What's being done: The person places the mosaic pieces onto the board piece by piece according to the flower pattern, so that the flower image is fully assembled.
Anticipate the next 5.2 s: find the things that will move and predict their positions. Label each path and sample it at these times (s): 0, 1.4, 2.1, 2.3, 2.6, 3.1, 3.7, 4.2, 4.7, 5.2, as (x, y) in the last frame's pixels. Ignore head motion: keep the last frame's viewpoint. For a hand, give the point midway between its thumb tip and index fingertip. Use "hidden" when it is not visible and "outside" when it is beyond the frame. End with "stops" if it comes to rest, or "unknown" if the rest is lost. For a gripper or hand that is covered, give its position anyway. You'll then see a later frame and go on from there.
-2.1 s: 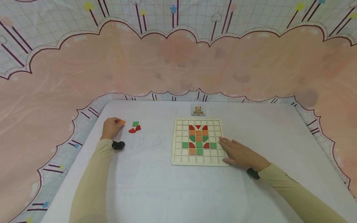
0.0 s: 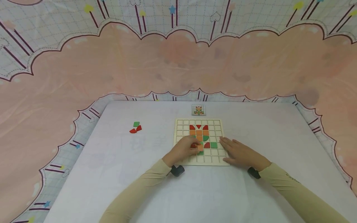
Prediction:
orange square mosaic tile: (200, 148) (207, 152) stops
red quarter-circle mosaic tile: (133, 131) (133, 131) (133, 131) (133, 131) (133, 131) (133, 131) (133, 131) (134, 131) (160, 139) (182, 149)
left hand: (197, 149) (203, 151) (177, 132) (161, 125) (142, 123) (129, 130) (129, 132) (131, 132) (157, 140) (180, 150)

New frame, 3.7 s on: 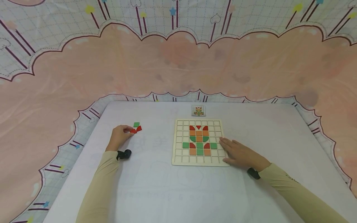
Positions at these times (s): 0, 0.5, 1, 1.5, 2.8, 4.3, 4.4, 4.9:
red quarter-circle mosaic tile: (133, 131) (134, 131) (160, 139) (182, 150) (186, 151) stops
red quarter-circle mosaic tile: (139, 129) (139, 129) (139, 129) (139, 129) hidden (145, 131) (147, 131) (150, 131)
left hand: (129, 132) (131, 132) (157, 140) (179, 151) (158, 129) (139, 131) (141, 132) (145, 131)

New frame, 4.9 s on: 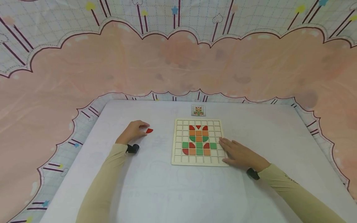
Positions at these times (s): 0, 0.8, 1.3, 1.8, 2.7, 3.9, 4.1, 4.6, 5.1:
red quarter-circle mosaic tile: (150, 131) (150, 131) (157, 132) (185, 140) (212, 150) stops
left hand: (144, 130) (146, 132) (153, 132) (182, 141) (209, 151) (202, 145) (190, 136) (152, 120) (135, 120)

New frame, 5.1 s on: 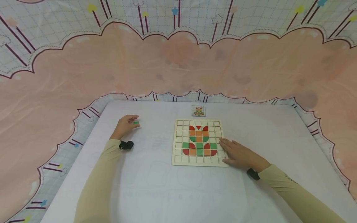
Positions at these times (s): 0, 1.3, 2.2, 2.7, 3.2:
green square mosaic tile: (136, 123) (146, 125) (195, 152) (200, 159) hidden
left hand: (136, 121) (142, 125) (191, 153) (195, 159) unknown

